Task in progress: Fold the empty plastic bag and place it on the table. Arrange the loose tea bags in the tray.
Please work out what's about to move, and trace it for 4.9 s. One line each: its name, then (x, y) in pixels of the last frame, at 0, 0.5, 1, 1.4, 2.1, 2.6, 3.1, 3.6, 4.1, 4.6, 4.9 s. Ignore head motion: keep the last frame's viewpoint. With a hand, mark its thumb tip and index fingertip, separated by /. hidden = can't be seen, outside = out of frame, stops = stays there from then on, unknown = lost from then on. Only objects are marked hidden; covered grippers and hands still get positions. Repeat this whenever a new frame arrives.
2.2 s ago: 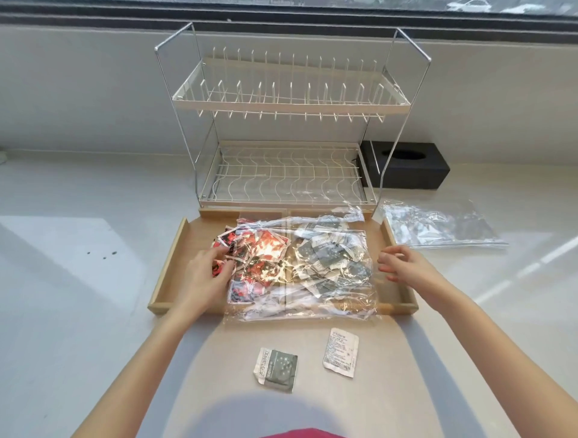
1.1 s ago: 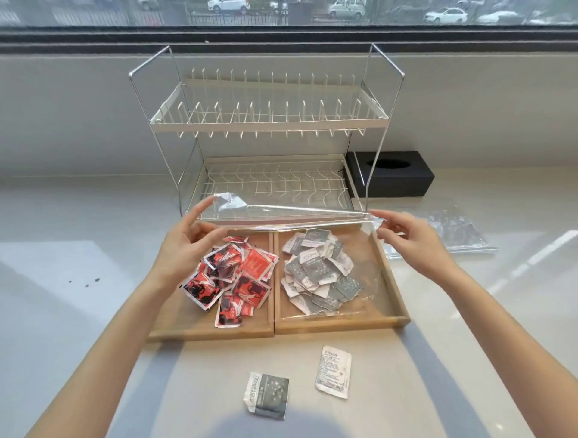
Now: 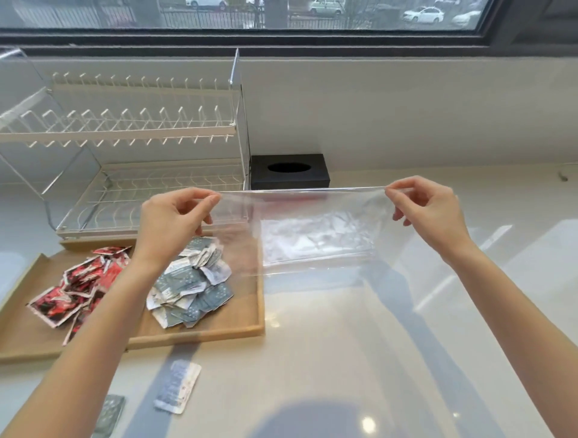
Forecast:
clear plastic zip bag: (303, 226) (341, 173) (320, 224) (319, 228) stops
gray-green tea bag: (108, 416) (108, 416) (108, 416) (108, 416) (108, 416) (108, 416) (108, 416) (114, 412) (113, 399) (123, 358) (128, 335)
white tea bag: (178, 387) (178, 387) (178, 387) (178, 387) (178, 387) (178, 387) (178, 387) (172, 385) (162, 386) (212, 294) (214, 299)
left hand: (219, 195)/(222, 195) (266, 168)/(274, 167) (274, 250)/(272, 246) (276, 259)/(272, 250) (297, 257)/(288, 233) (240, 298)/(231, 262) (148, 373)/(151, 338) (107, 429)/(114, 392) (102, 401)/(118, 384) (104, 367)/(123, 357) (134, 333)/(139, 316)
right hand: (387, 188)/(386, 192) (423, 165)/(413, 165) (380, 242)/(372, 242) (379, 252)/(376, 244) (340, 261)/(342, 234) (278, 297)/(276, 261) (186, 374)/(185, 341) (163, 395)/(166, 357) (150, 385)/(154, 365) (197, 301)/(201, 286) (205, 307)/(206, 282)

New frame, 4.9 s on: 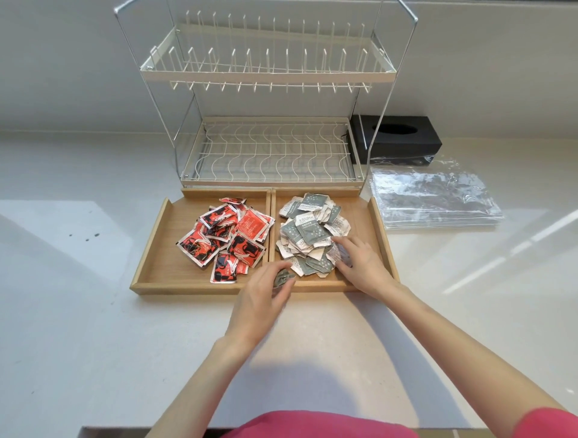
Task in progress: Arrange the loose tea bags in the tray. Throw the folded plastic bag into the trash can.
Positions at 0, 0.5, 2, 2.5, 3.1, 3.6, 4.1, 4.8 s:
clear plastic zip bag: (433, 196) (433, 196) (432, 191) (425, 192) (451, 202) (452, 240) (460, 242) (381, 290)
left hand: (295, 276)/(294, 261) (323, 249)/(320, 228) (425, 221)/(426, 188) (420, 216)/(422, 209) (442, 219)/(428, 226) (430, 233)/(434, 229) (433, 222)/(440, 215) (351, 293)/(346, 272)
right hand: (337, 260)/(332, 238) (339, 253)/(336, 227) (458, 222)/(448, 190) (469, 253)/(455, 233) (468, 227)/(464, 232) (486, 218)/(479, 208) (498, 232)/(486, 225) (431, 268)/(421, 259)

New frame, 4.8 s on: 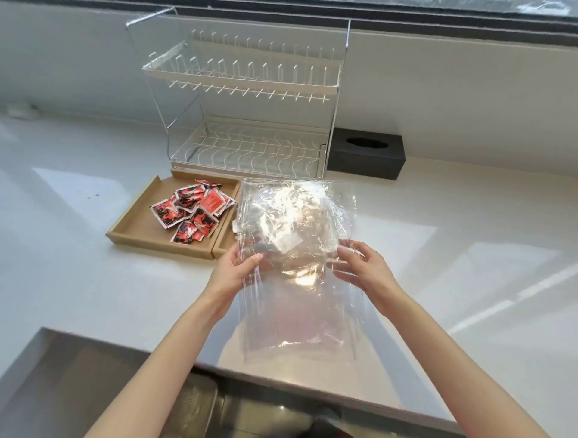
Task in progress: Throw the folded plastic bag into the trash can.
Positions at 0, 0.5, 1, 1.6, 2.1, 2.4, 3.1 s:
clear plastic zip bag: (296, 266) (180, 358) (116, 428) outside outside outside (175, 436)
left hand: (258, 257)/(259, 240) (140, 336)/(152, 331) (70, 424)/(83, 415) outside outside outside outside/(145, 437)
right hand: (335, 250)/(334, 244) (235, 335)/(237, 327) (164, 405)/(161, 398) (171, 421)/(169, 415) (190, 418)/(191, 408) (199, 417)/(201, 400) (194, 406)/(201, 392)

